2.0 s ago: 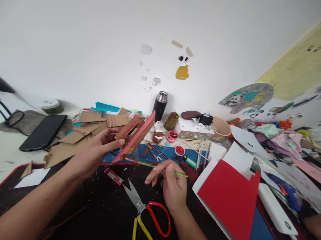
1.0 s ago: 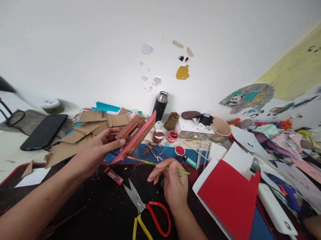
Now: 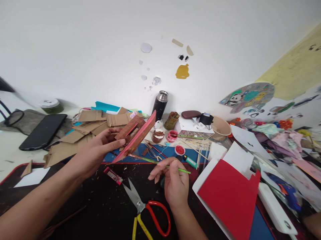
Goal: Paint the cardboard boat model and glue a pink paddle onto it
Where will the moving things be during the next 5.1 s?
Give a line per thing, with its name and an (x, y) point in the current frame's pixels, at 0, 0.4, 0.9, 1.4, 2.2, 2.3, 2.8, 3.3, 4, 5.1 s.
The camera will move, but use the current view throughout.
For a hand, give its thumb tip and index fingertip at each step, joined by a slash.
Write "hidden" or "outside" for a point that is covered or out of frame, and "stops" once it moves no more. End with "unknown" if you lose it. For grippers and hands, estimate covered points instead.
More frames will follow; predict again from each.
green-handled paintbrush: (160, 163) (167, 159) (158, 164) (166, 160) (166, 160) (162, 161) (166, 160) (158, 164) (162, 161) (168, 158)
right hand: (174, 159)/(160, 166) (181, 157)/(167, 161) (174, 159)/(159, 166) (180, 157)/(166, 162) (180, 157)/(166, 162) (177, 157)/(163, 164) (180, 156)/(166, 162) (174, 158)/(159, 166) (179, 156)/(164, 163) (184, 157)/(169, 161)

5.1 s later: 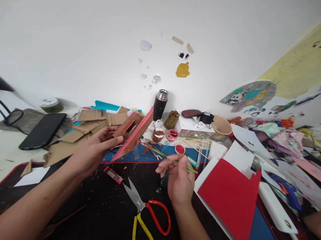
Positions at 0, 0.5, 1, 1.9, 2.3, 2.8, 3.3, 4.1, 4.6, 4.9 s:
green-handled paintbrush: (168, 157) (162, 163) (156, 165) (157, 163) (152, 168) (159, 163) (158, 163) (156, 164) (159, 162) (159, 162)
right hand: (184, 156)/(169, 160) (179, 157)/(164, 165) (172, 160)/(157, 167) (171, 160)/(157, 167) (165, 162)/(151, 171) (173, 159)/(159, 165) (173, 159)/(157, 166) (172, 159)/(155, 166) (175, 158)/(159, 164) (175, 157)/(159, 165)

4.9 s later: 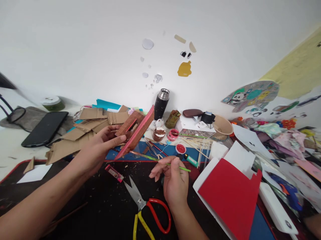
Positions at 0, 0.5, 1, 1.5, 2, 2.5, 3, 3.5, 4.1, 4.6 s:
green-handled paintbrush: (160, 161) (156, 163) (154, 165) (165, 159) (163, 159) (162, 161) (165, 160) (167, 158) (170, 157) (165, 159)
right hand: (176, 157)/(160, 164) (172, 157)/(157, 166) (170, 159)/(154, 168) (182, 155)/(166, 160) (180, 155)/(165, 161) (180, 156)/(164, 163) (182, 155)/(166, 162) (183, 154)/(168, 160) (186, 155)/(170, 159) (182, 156)/(166, 161)

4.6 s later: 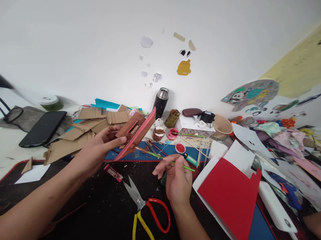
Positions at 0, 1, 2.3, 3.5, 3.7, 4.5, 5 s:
brown and pink cardboard boat model: (135, 133) (135, 135) (132, 129) (128, 124) stops
green-handled paintbrush: (165, 159) (170, 156) (170, 157) (155, 164) stops
left hand: (130, 136)/(125, 129) (129, 137)/(126, 130) (127, 133)/(121, 127) (123, 131)/(117, 125) stops
right hand: (181, 156)/(166, 161) (189, 153)/(172, 158) (189, 154)/(172, 159) (168, 160)/(154, 167) stops

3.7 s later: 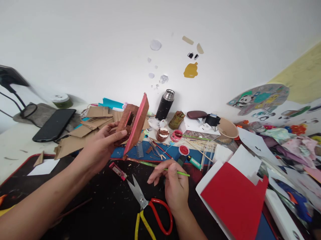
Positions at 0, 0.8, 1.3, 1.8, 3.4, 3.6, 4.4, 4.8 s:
brown and pink cardboard boat model: (134, 124) (134, 123) (134, 125) (138, 131) (125, 122) (125, 122) (126, 123) (128, 123)
green-handled paintbrush: (157, 166) (159, 166) (158, 166) (172, 159) (185, 131) (183, 129) (179, 126) (180, 129)
left hand: (131, 131)/(124, 124) (131, 130)/(125, 124) (131, 131)/(124, 124) (134, 135)/(128, 123) (120, 123)/(116, 116) unknown
right hand: (172, 162)/(157, 169) (174, 161)/(159, 168) (173, 160)/(158, 168) (192, 156)/(174, 161) (191, 120)/(183, 131) (184, 118)/(178, 130) (178, 117)/(174, 128) (183, 124)/(181, 131)

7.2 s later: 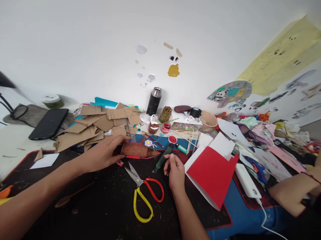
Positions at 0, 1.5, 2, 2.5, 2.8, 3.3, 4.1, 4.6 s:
small pink and brown paddle: (74, 194) (74, 194) (74, 194) (74, 194) hidden hidden (95, 162) (110, 165)
left hand: (124, 154)/(128, 143) (98, 143)/(100, 142) unknown
right hand: (172, 153)/(164, 158) (170, 153)/(163, 158) (168, 153)/(162, 158) (167, 153)/(162, 158) (165, 153)/(160, 159) (165, 154)/(160, 159) (136, 167)/(131, 175) (113, 174)/(114, 177)

